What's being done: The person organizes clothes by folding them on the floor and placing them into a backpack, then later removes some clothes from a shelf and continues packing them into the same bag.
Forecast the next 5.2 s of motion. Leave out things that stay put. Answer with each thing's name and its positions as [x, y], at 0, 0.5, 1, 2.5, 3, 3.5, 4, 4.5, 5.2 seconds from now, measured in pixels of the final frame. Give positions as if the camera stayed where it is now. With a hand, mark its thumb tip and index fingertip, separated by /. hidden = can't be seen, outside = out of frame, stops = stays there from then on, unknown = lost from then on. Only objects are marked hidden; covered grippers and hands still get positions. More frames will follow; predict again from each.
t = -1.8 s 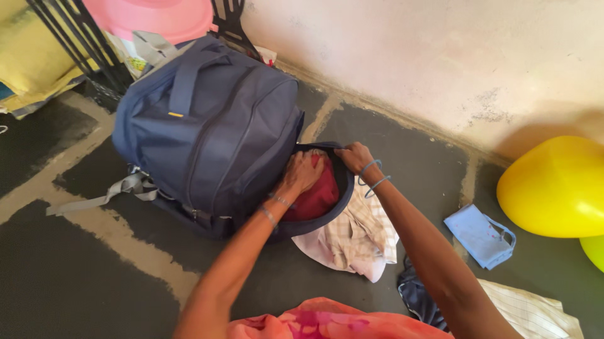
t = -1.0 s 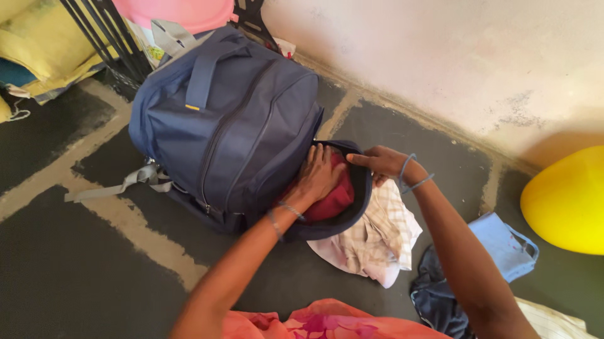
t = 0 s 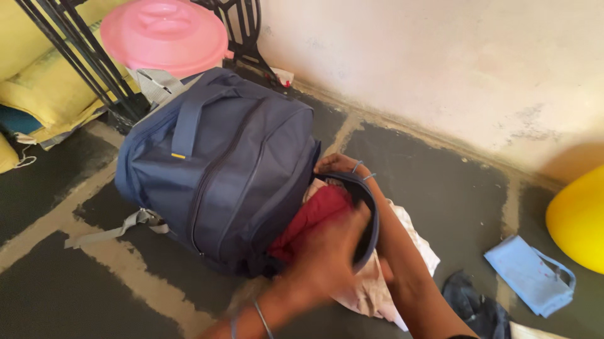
navy blue backpack: [229, 174] [215, 164] [206, 184] [220, 221] [219, 197] [211, 187] [212, 194] [204, 194] [206, 182]
left hand: [379, 269]/[362, 205] [298, 233]/[322, 195] [214, 243]/[229, 200] [329, 193]/[331, 186] [315, 181]/[314, 180] [299, 182]/[302, 176] [306, 187]/[302, 191] [296, 195]/[286, 196] [296, 169]/[295, 167]
right hand: [319, 171]/[317, 173] [319, 161]/[319, 165] [318, 190]/[315, 186] [337, 197]/[341, 198] [312, 197]/[307, 189] [307, 208]/[298, 197] [306, 214]/[298, 192] [294, 212]/[294, 203] [258, 221]/[270, 203]

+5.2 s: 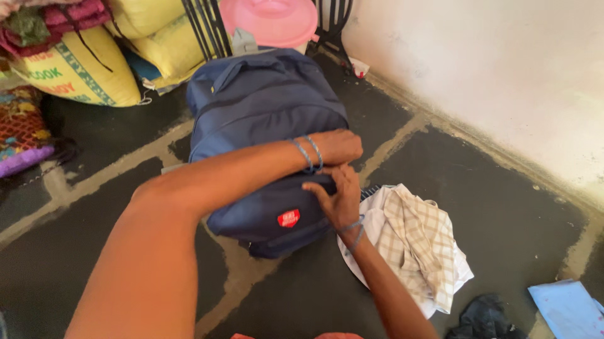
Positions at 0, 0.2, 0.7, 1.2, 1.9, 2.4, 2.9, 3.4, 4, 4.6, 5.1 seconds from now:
navy blue backpack: [271, 141] [269, 145] [262, 151] [259, 148] [255, 154] [263, 152] [267, 164] [263, 169] [270, 157] [265, 149] [255, 149]
left hand: [345, 159]/[344, 157] [348, 165]/[345, 162] [339, 171]/[338, 170] [331, 170]/[328, 168] [312, 170]/[311, 167] [329, 156]/[326, 160] [277, 239]/[294, 212] [278, 205]/[287, 190] [325, 185]/[317, 178] [335, 168]/[327, 157] [325, 181]/[308, 145]
right hand: [302, 188]/[316, 175] [307, 193]/[325, 178] [337, 185]/[336, 174] [330, 177]/[334, 172] [336, 175]/[339, 171] [339, 174]/[339, 164] [331, 181]/[324, 171] [360, 161]/[350, 166] [367, 156]/[367, 164] [359, 148]/[362, 156] [339, 153]/[348, 164]

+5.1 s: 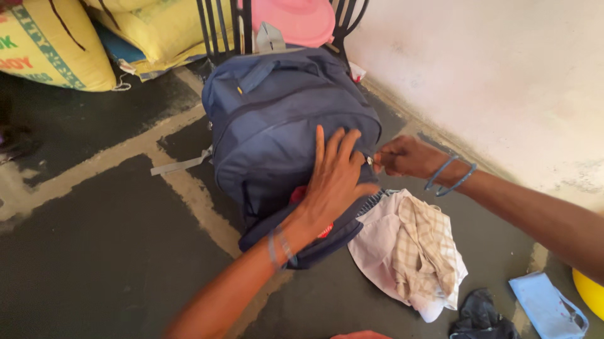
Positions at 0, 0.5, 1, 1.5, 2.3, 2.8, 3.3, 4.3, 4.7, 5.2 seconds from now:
navy blue backpack: [291, 151] [307, 161] [309, 157] [303, 159] [305, 151] [310, 155] [317, 159] [317, 155] [325, 144] [313, 147]
left hand: [375, 191]/[360, 154] [336, 204]/[347, 150] [354, 198]/[356, 151] [375, 170]/[377, 165] [363, 168]/[357, 165] [353, 176]/[344, 175] [293, 191]/[286, 187] [309, 167]/[301, 163] [328, 149]/[315, 146] [317, 155]/[305, 162]
right hand: [378, 163]/[383, 175] [390, 166]/[390, 174] [373, 168]/[384, 174] [391, 180]/[392, 169] [382, 183]/[384, 180] [386, 187]/[391, 184] [395, 184]/[398, 178] [255, 223]/[264, 197] [277, 186]/[277, 170] [267, 183]/[266, 168]

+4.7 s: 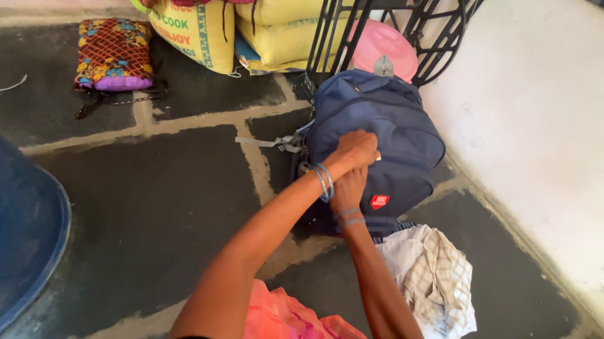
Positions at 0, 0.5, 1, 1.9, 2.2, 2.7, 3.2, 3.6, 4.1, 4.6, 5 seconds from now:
navy blue backpack: [376, 151] [364, 152] [366, 158] [371, 156] [369, 153] [365, 159] [373, 156] [368, 161] [347, 166] [343, 159] [343, 159]
pile of plaid, white and striped clothes: [429, 278] [429, 278] [429, 278] [429, 278] [429, 278] [429, 278] [429, 278] [429, 278] [429, 278] [408, 283] [429, 301]
left hand: [378, 155]/[368, 151] [368, 157]/[356, 161] [366, 172]/[355, 176] [317, 168]/[315, 172] [321, 167]/[319, 175] [312, 169]/[308, 174] [320, 203]/[318, 209] [311, 205]/[317, 203] [387, 232]/[391, 226] [365, 275]/[364, 266] [406, 300]/[403, 288]
right hand: [329, 172]/[333, 161] [321, 170]/[323, 160] [369, 187]/[387, 173] [357, 185]/[367, 168] [330, 181]/[332, 158] [324, 168]/[328, 153] [333, 170]/[334, 157] [348, 184]/[342, 162] [432, 237]/[428, 217] [380, 275]/[406, 253] [406, 291]/[432, 277]

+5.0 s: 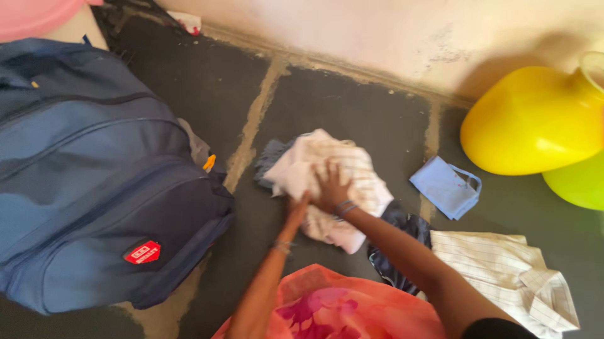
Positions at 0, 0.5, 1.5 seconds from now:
pile of plaid, white and striped clothes: [326, 188] [353, 174] [315, 245]
left hand: [314, 199]/[306, 189] [339, 202]/[336, 190] outside
right hand: [306, 197]/[315, 164] [337, 178]/[347, 148] [87, 212]/[77, 146]

